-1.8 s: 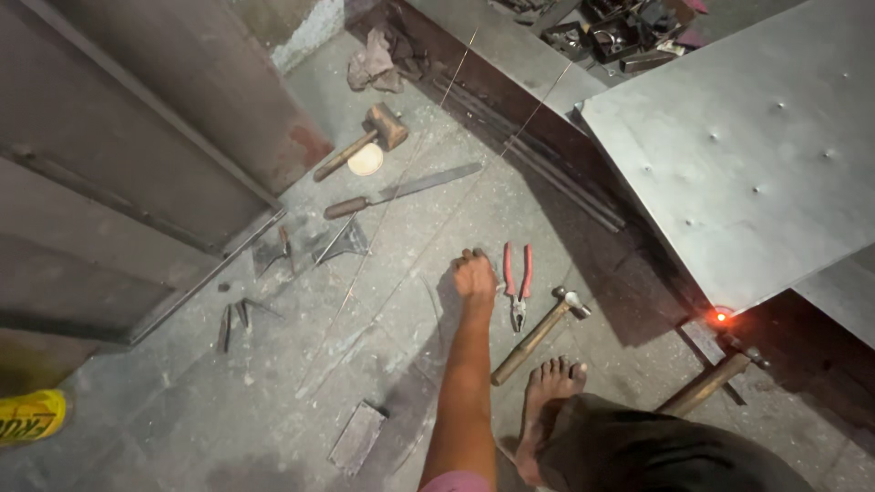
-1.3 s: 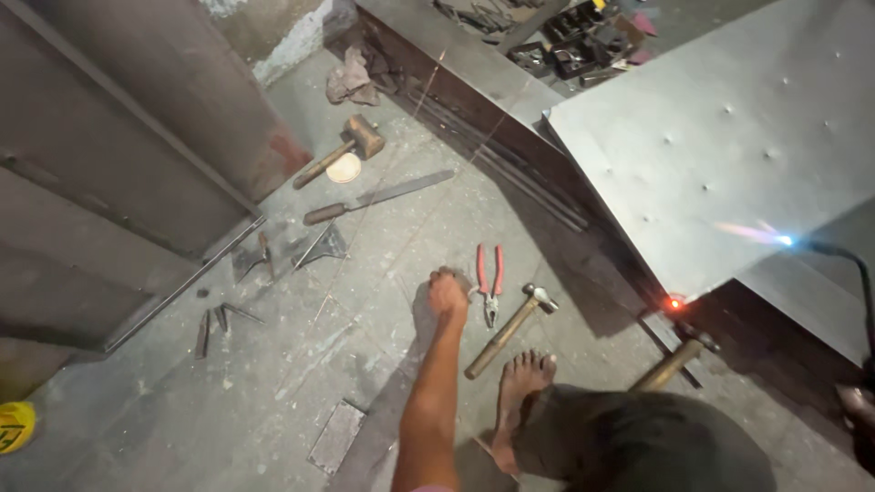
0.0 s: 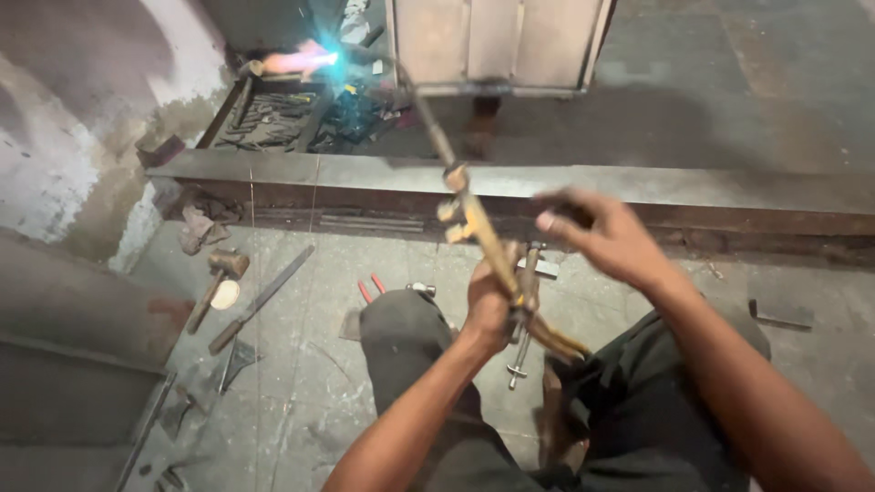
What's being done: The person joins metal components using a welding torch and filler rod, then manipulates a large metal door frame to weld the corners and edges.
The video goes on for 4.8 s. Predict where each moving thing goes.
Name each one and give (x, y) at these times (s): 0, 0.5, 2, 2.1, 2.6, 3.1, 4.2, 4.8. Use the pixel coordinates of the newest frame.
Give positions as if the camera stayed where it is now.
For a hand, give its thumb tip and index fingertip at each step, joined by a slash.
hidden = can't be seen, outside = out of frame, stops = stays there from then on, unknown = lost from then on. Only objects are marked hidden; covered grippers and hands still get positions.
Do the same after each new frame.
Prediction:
brass gas welding torch: (479, 230) (407, 288) (375, 324) (411, 293) (451, 215) (556, 222) (540, 221) (506, 208)
large sheet-metal door panel: (495, 44) (495, 44) (495, 44) (495, 44) (495, 44) (455, 76) (478, 75) (469, 93)
small square metal piece: (351, 325) (351, 325) (351, 325) (351, 325) (351, 325) (351, 325) (351, 325) (366, 339)
left hand: (511, 249)/(526, 264) (439, 279)/(470, 287) (418, 291)/(443, 284) (441, 280)/(466, 271) (512, 248)/(524, 243) outside (335, 29)/(329, 38) (373, 345)/(351, 336)
right hand: (540, 219)/(531, 205) (494, 215)/(490, 208) (436, 178)/(431, 171) (422, 205)/(407, 192) (427, 231)/(436, 205) (547, 243)/(560, 223) (531, 239)/(546, 209) (503, 221)/(509, 204)

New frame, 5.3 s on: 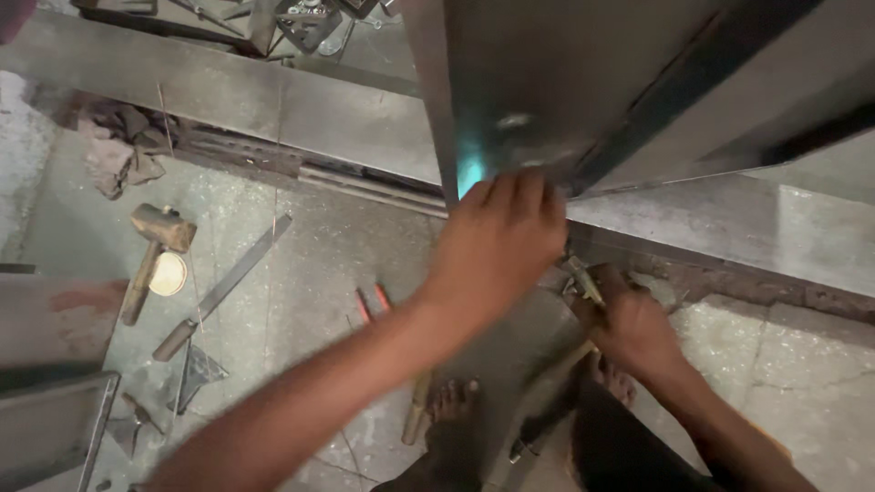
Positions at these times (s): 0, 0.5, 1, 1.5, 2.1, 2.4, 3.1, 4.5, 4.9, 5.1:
brass gas welding torch: (582, 277) (584, 282) (587, 289) (582, 287) (576, 284) (577, 280) (617, 276) (586, 290) stops
thin filler rod: (316, 431) (316, 431) (324, 438) (330, 442) (176, 287) (291, 289) (325, 297) (314, 293) stops
left hand: (525, 226)/(526, 214) (532, 207)/(522, 203) (418, 350)/(416, 326) (344, 451)/(338, 455) (192, 313)/(186, 280) (290, 293)/(306, 288) (370, 290)/(373, 278) (390, 276)/(394, 261) stops

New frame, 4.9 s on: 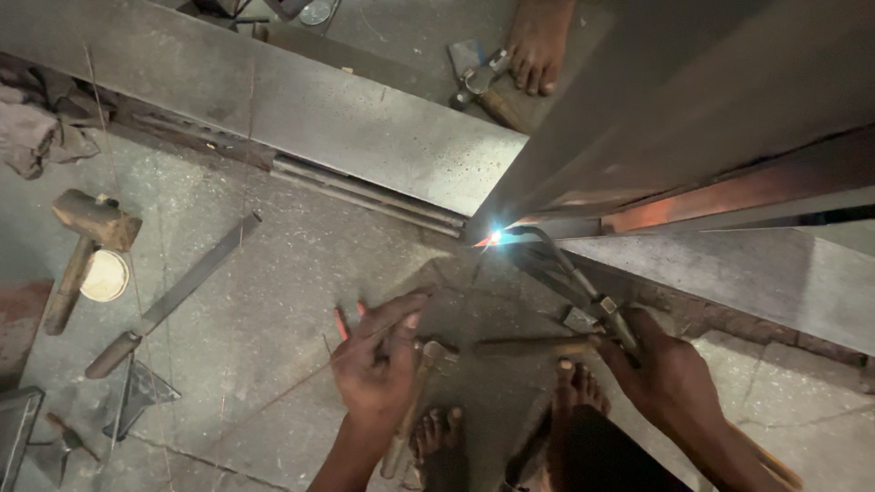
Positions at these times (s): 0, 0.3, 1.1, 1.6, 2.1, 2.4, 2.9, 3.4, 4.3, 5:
right hand: (595, 346)/(622, 333) (597, 344)/(624, 328) (599, 343)/(624, 326) (598, 342)/(622, 334) (598, 340)/(621, 338) (603, 337)/(621, 317) (606, 337)/(623, 317) (607, 337)/(625, 323) (606, 333)/(625, 315) (606, 333)/(622, 309)

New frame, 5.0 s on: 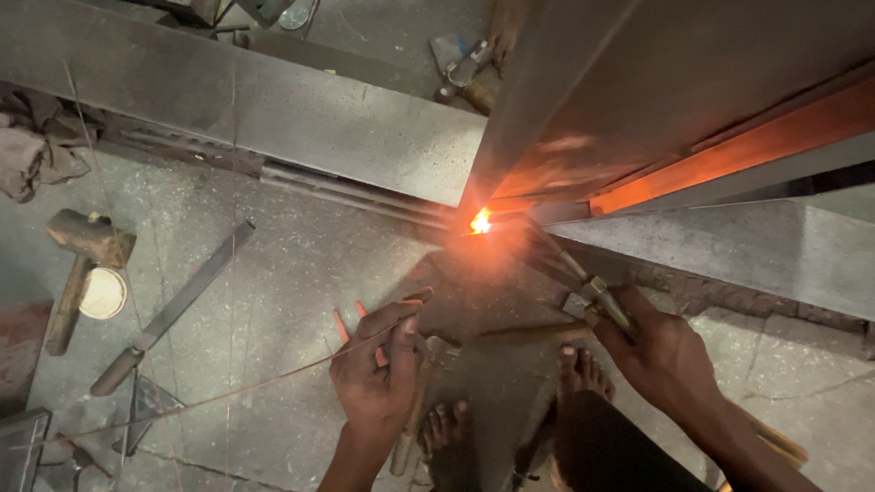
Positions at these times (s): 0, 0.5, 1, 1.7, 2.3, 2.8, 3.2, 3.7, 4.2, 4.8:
thin filler rod: (312, 364) (312, 359) (310, 348) (308, 347) (310, 343) stops
left hand: (408, 320)/(410, 304) (408, 320)/(411, 302) (410, 311)/(413, 305) (412, 309)/(417, 295) (410, 305)/(414, 294) stops

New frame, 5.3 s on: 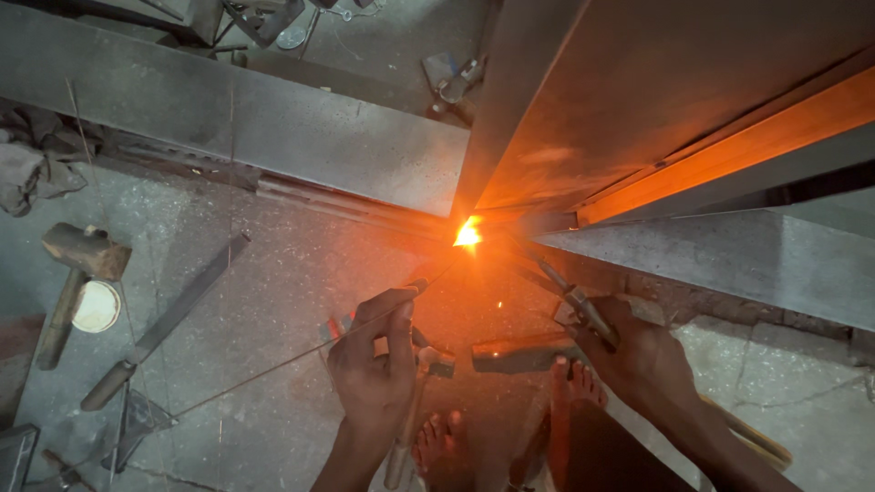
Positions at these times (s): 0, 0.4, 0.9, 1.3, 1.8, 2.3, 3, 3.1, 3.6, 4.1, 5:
thin filler rod: (309, 351) (312, 353) (317, 354) (318, 354) (317, 356) (320, 356) (330, 366) (335, 369) (341, 368) (340, 369) (347, 366)

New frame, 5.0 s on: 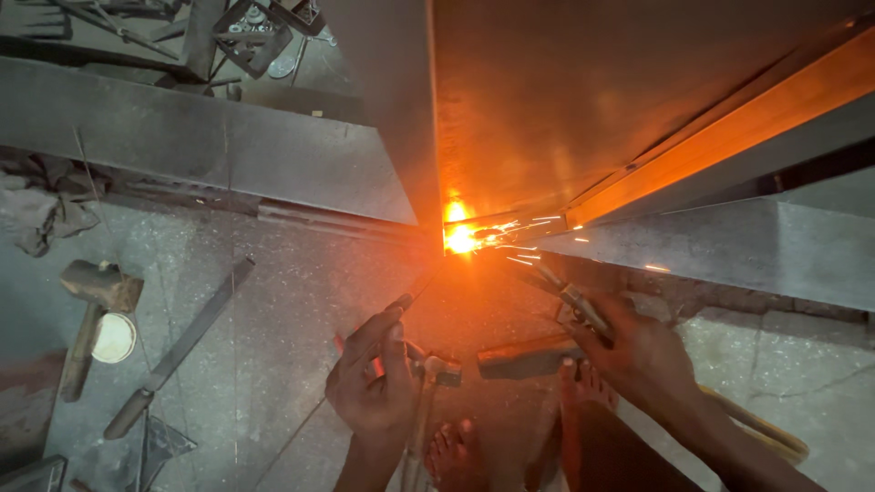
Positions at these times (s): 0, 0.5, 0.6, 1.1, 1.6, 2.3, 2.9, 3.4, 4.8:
left hand: (395, 329)/(391, 309) (394, 327)/(392, 307) (394, 327)/(394, 308) (399, 325)/(397, 302) (402, 325)/(399, 302) (401, 324)/(402, 304) (404, 325)/(404, 304) (403, 325)/(401, 304) (339, 360)/(350, 350)

